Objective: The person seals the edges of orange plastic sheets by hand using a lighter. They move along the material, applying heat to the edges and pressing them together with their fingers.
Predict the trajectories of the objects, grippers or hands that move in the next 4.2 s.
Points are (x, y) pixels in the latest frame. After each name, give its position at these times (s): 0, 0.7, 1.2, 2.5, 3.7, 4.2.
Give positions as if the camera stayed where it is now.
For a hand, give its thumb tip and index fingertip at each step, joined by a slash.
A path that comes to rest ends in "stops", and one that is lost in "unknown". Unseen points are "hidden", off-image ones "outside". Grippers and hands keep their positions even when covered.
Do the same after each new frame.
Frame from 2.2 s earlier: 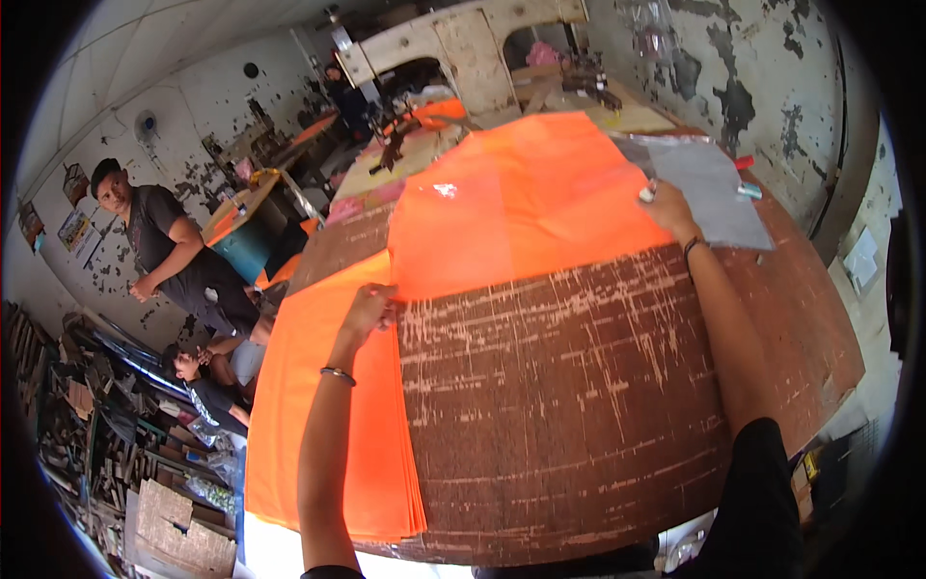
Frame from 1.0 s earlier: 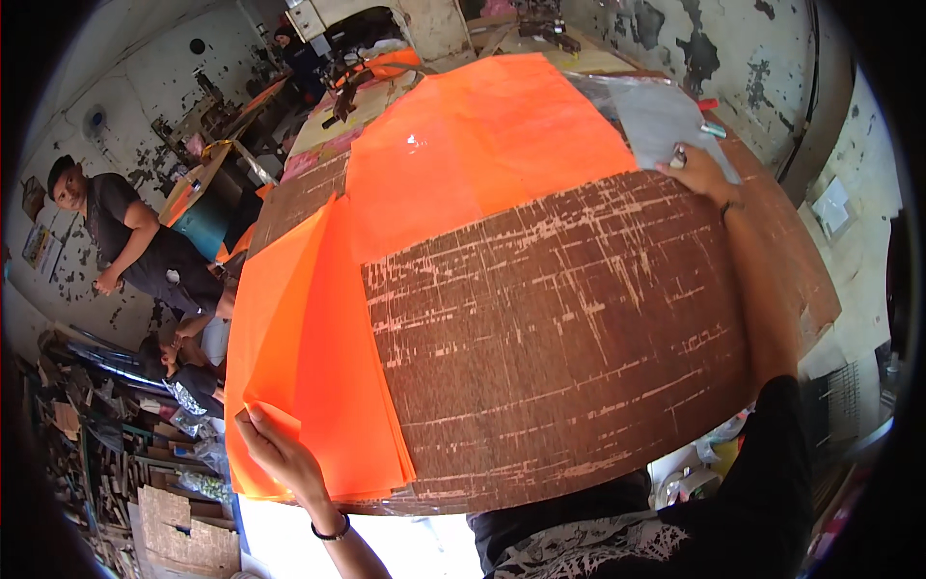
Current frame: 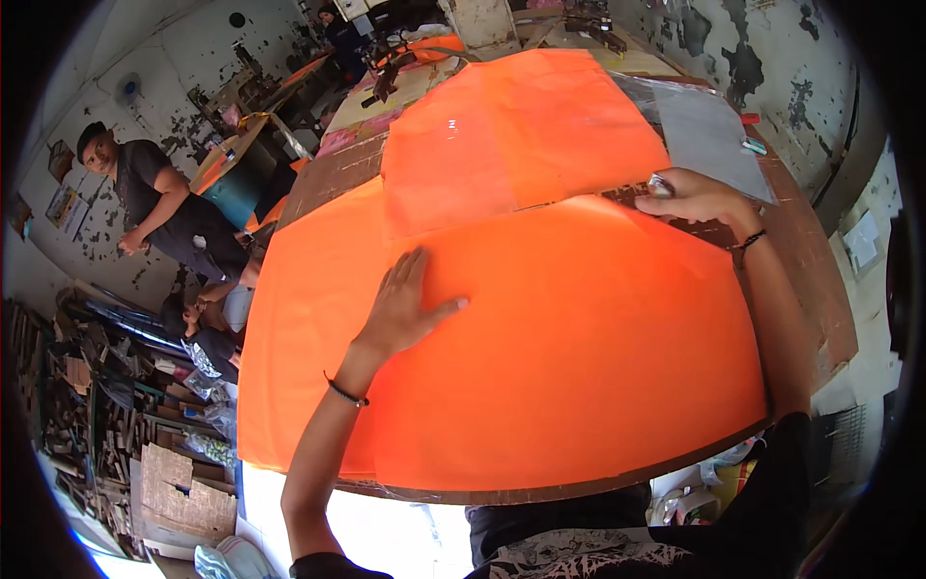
orange plastic sheet: (557, 347) (549, 324) (537, 318) (518, 302) (602, 273) (625, 256)
small metal stapler: (660, 187) (653, 207) (648, 183) (469, 192) (765, 175) hidden
left hand: (464, 300)/(430, 250) (410, 243)/(375, 222) (402, 238)/(402, 224) (348, 205)/(372, 208) (362, 398)/(330, 356) (478, 254)/(451, 199)
right hand: (637, 198)/(665, 202) (641, 238)/(652, 201) (627, 183)/(633, 166) (454, 185)/(448, 171) (759, 196)/(752, 170) (761, 189)/(751, 186)

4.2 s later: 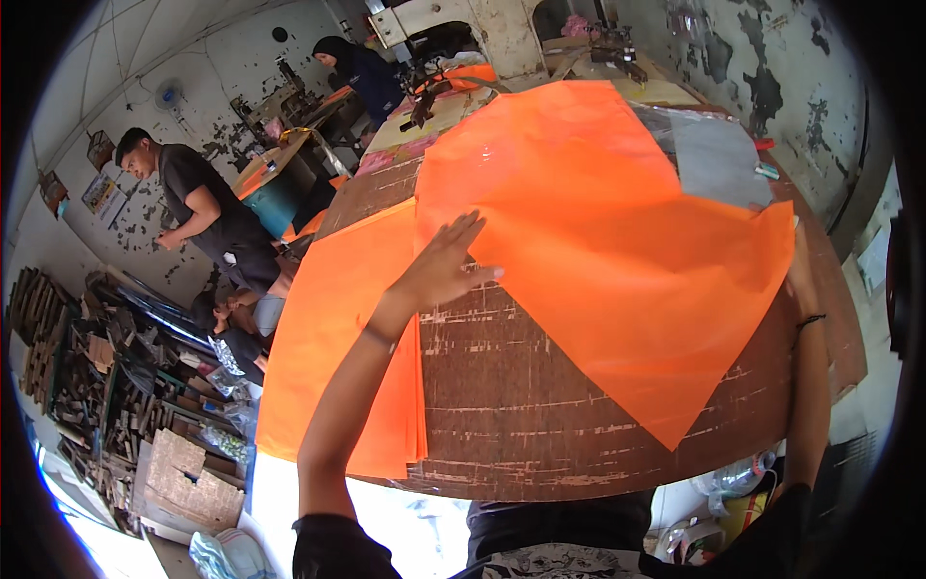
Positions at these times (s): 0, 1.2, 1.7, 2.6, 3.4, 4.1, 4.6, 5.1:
orange plastic sheet: (637, 282) (627, 348) (636, 340) (616, 346) (623, 355) (630, 359) (635, 352) (652, 332)
clear plastic sheet: (716, 156) (716, 156) (724, 160) (741, 143) (718, 339) (722, 342) (722, 348) (732, 330)
small metal stapler: hidden (717, 195) (717, 173) (777, 60) (795, 439) (798, 422) (802, 424) (776, 250)
left hand: (498, 273)/(478, 223) (569, 431)/(588, 361) (562, 417)/(582, 350) (565, 414)/(585, 341) (659, 232)/(636, 197) (699, 277)/(686, 232) (735, 240)/(717, 216) (730, 217)/(717, 218)
right hand: (771, 215)/(762, 213) (710, 194)/(725, 185) (727, 174)/(720, 155) (757, 72)/(752, 51) (783, 417)/(795, 407) (788, 413)/(808, 400) (790, 413)/(812, 398) (759, 252)/(765, 237)

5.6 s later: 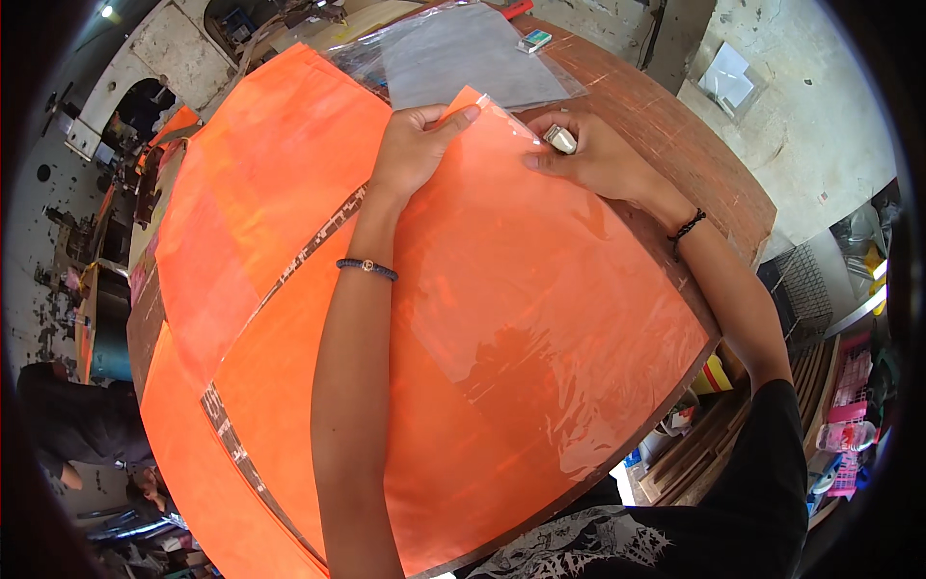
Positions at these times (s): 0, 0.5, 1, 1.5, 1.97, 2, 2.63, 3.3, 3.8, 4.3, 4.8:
orange plastic sheet: (449, 333) (446, 332) (451, 344) (479, 368) (494, 364) (493, 364) (463, 369) (476, 369) (487, 384) (451, 394) (460, 405)
clear plastic sheet: (543, 289) (542, 290) (540, 298) (562, 329) (571, 335) (570, 335) (555, 329) (560, 339) (564, 360) (558, 343) (549, 349)
small metal stapler: (560, 139) (569, 132) (685, 248) (734, 363) (731, 376) (730, 376) (729, 381) (657, 483) (671, 460) (661, 464) (661, 462)
left hand: (475, 107)/(468, 122) (471, 106)/(470, 119) (455, 99)/(461, 103) (486, 107)/(486, 111) (500, 117)/(496, 119) (500, 116)/(496, 118) (508, 127)/(492, 128) (502, 121)/(487, 129) (508, 121)/(490, 138) (442, 184)/(424, 178) (410, 194)/(397, 191)
right hand: (528, 158)/(529, 139) (535, 151)/(540, 131) (657, 272)/(652, 234) (702, 367)/(709, 336) (697, 382)/(712, 358) (697, 381)/(712, 358) (698, 380)/(712, 354) (671, 468)/(643, 452) (639, 453)/(648, 430) (630, 451)/(644, 441) (631, 450)/(648, 440)

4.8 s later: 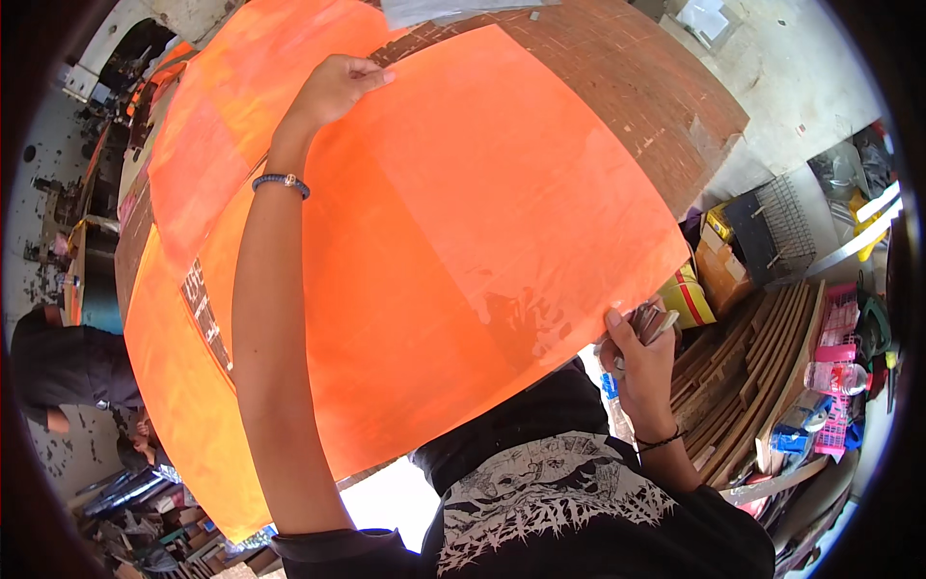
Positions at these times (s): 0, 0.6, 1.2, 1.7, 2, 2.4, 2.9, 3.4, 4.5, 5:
orange plastic sheet: (434, 253) (435, 234) (447, 243) (425, 245) (421, 250) (420, 258) (441, 257) (439, 264) (428, 274) (431, 279)
clear plastic sheet: (521, 195) (519, 202) (526, 201) (510, 205) (514, 201) (520, 209) (526, 217) (524, 228) (521, 240) (534, 241)
small metal stapler: (647, 327) (670, 317) (716, 272) (717, 267) (715, 269) (696, 307) (637, 355) (633, 352) (632, 357) (702, 221)
left hand: (394, 70)/(382, 75) (418, 410)/(444, 366) (546, 371)/(548, 353) (540, 368)/(554, 350) (543, 368)/(557, 349) (573, 369)/(573, 349) (595, 336)/(609, 338) (608, 326)/(620, 322) (605, 332)/(618, 339) (595, 397)/(597, 403)
right hand: (612, 308)/(630, 305) (666, 289)/(658, 287) (684, 250)/(696, 244) (682, 254)/(691, 241) (680, 252)/(692, 242) (705, 279)/(682, 278) (648, 333)/(624, 336) (638, 322)/(615, 329) (622, 333)/(605, 316) (679, 219)/(672, 203)

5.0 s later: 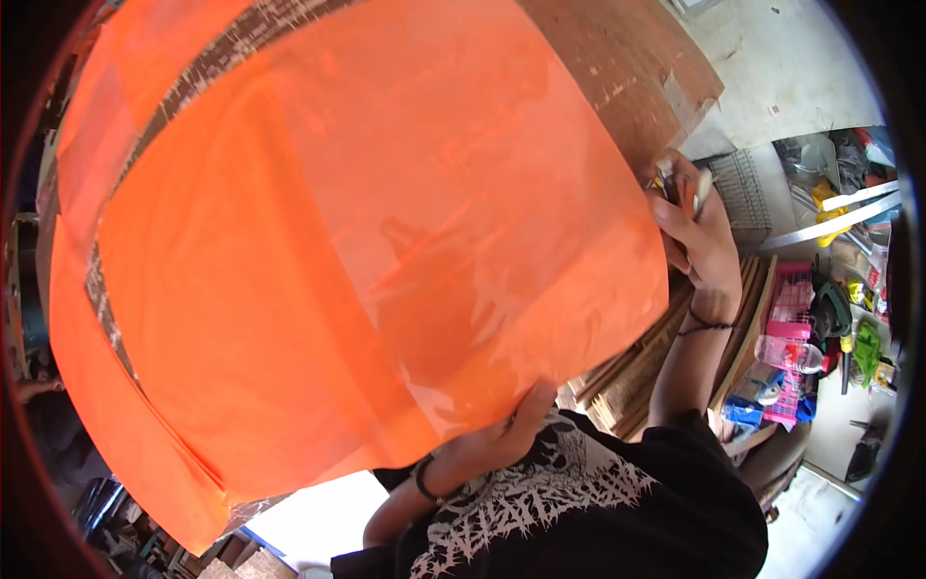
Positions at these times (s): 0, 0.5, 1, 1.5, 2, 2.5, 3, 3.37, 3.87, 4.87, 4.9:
orange plastic sheet: (340, 246) (467, 142) (379, 170) (347, 236) (360, 198) (367, 204) (369, 232) (362, 235) (366, 256) (365, 267) (364, 267)
clear plastic sheet: (470, 195) (635, 177) (432, 241) (394, 294) (406, 261) (415, 260) (415, 280) (406, 282) (405, 295) (398, 303) (397, 303)
small metal stapler: (683, 188) (782, 183) (621, 300) (609, 329) (650, 281) (679, 236) (689, 239) (683, 242) (565, 381) (529, 394) (529, 395)
left hand: (545, 383)/(547, 387) (606, 332)/(604, 330) (249, 333)/(235, 304) (373, 475)/(320, 452) (474, 376)/(493, 365) (465, 374)/(486, 361) (476, 372)/(503, 354) (476, 374)/(501, 360) (480, 362)/(504, 373) (498, 361)/(509, 354) (498, 361)/(509, 354)
right hand: (658, 182)/(644, 162) (748, 154)/(742, 140) (589, 282)/(610, 274) (558, 311)/(579, 298) (646, 246)/(627, 243) (653, 209)/(660, 216) (662, 206)/(665, 212) (658, 209)/(660, 213) (597, 352)/(538, 344) (528, 365)/(499, 352) (527, 366)/(499, 352)

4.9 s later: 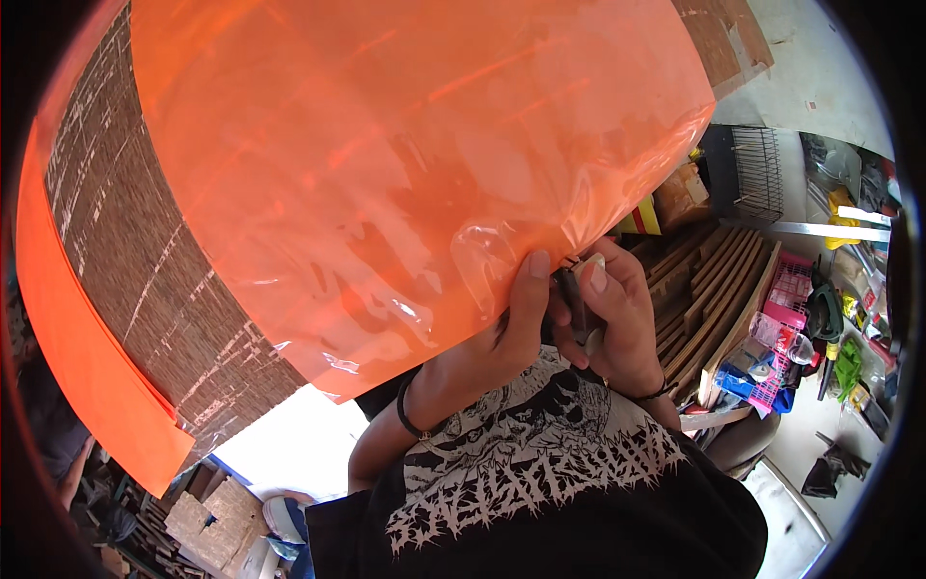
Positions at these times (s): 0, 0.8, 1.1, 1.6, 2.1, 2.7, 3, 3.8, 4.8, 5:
orange plastic sheet: (383, 116) (382, 103) (370, 57) outside (453, 44) (469, 96) (465, 105) (450, 116) (467, 72) (423, 68)
clear plastic sheet: (420, 166) (420, 155) (413, 181) (427, 22) (371, 84) (397, 128) (399, 128) (407, 142) (370, 107) (307, 123)
small metal stapler: (579, 300) (580, 286) (746, 146) (791, 120) (609, 246) (587, 307) (563, 308) (549, 317) (721, 195) (722, 166)
left hand: (538, 256)/(550, 250) (531, 263)/(537, 245) (431, 366)/(448, 344) (186, 267)/(189, 168) (245, 307)/(144, 265) (484, 352)/(470, 306) (475, 289)/(510, 283) (509, 277)/(533, 279) (440, 307)/(467, 329) (366, 344)/(409, 371)
right hand: (587, 259)/(542, 243) (630, 231)/(575, 220) (745, 130)/(707, 102) (741, 81)/(768, 72) (537, 236)/(578, 174) (623, 284)/(572, 249) (578, 281)/(532, 259) (557, 278)/(518, 274) (716, 149)/(698, 148) (693, 115)/(692, 115)

